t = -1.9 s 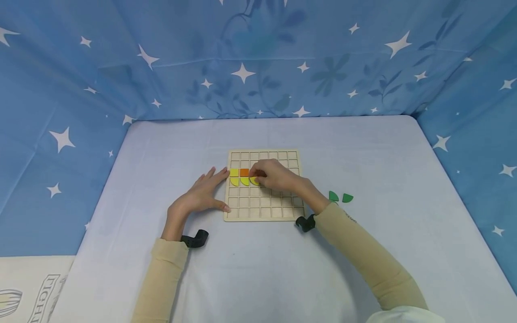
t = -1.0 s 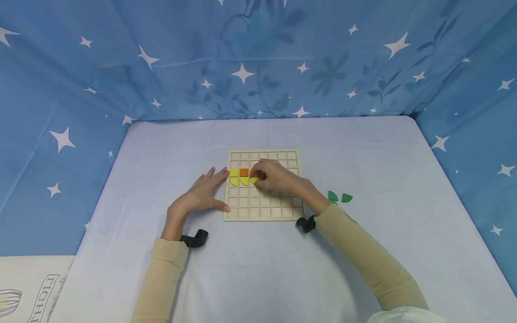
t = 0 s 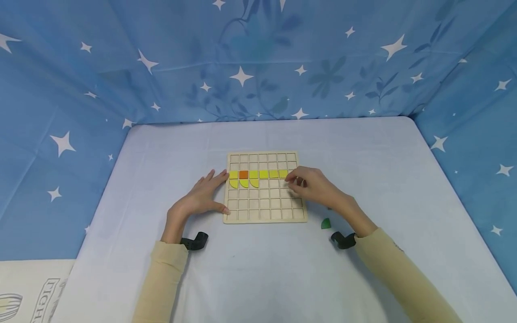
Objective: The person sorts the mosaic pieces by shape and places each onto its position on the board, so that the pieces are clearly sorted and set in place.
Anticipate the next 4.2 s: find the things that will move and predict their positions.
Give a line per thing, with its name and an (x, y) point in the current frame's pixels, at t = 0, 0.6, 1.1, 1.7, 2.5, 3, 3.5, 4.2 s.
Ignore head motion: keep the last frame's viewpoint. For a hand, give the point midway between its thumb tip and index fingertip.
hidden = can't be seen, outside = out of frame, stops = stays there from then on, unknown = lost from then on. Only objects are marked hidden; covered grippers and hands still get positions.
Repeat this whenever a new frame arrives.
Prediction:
green quarter-circle piece: hidden (332, 206) (333, 205) (331, 206) (330, 204) (330, 195) (325, 185) (292, 179)
right hand: (292, 185) (324, 194) (337, 207) (335, 208) (332, 208) (331, 199) (327, 186) (297, 180)

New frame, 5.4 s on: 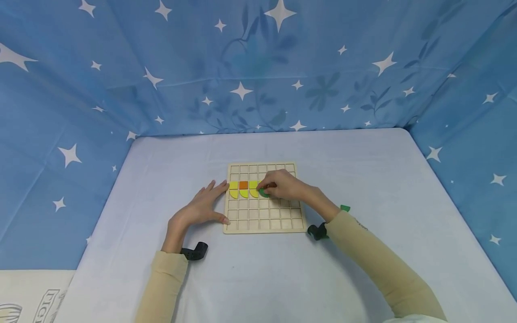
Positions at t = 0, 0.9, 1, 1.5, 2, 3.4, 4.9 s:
green quarter-circle piece: (331, 206) (331, 206) (331, 206) (331, 206) (331, 206) (331, 204) (280, 188)
right hand: (264, 193) (267, 195) (269, 194) (285, 193) (312, 194) (334, 206) (284, 188)

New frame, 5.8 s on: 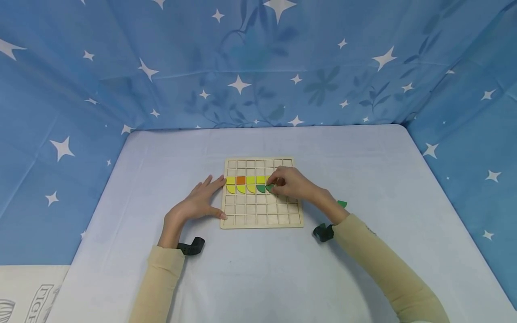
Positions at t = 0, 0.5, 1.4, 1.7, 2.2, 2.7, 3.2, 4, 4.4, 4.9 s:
green quarter-circle piece: (322, 229) (322, 229) (322, 229) (322, 229) (322, 229) (322, 229) (322, 229) (318, 207) (306, 193) (290, 186)
right hand: (273, 189) (273, 189) (287, 187) (300, 192) (317, 205) (326, 223) (327, 232) (320, 212) (309, 196) (295, 186)

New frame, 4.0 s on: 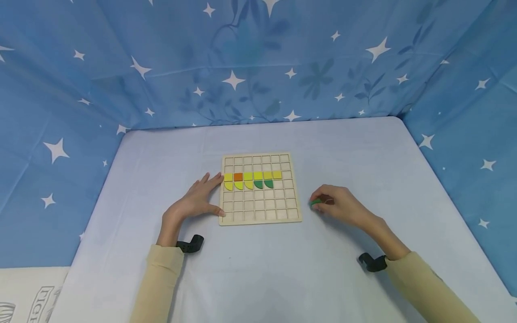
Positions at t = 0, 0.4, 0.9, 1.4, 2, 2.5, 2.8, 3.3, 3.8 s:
green quarter-circle piece: (316, 202) (303, 189) (287, 182) (280, 183) stops
right hand: (318, 206) (307, 191) (292, 182) (284, 182) (282, 184) (283, 183) (291, 181) (309, 182) (333, 185)

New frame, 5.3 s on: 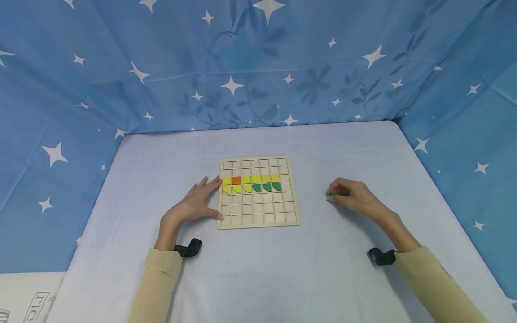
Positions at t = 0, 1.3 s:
green quarter-circle piece: (330, 196) (294, 179)
right hand: (334, 197) (297, 181)

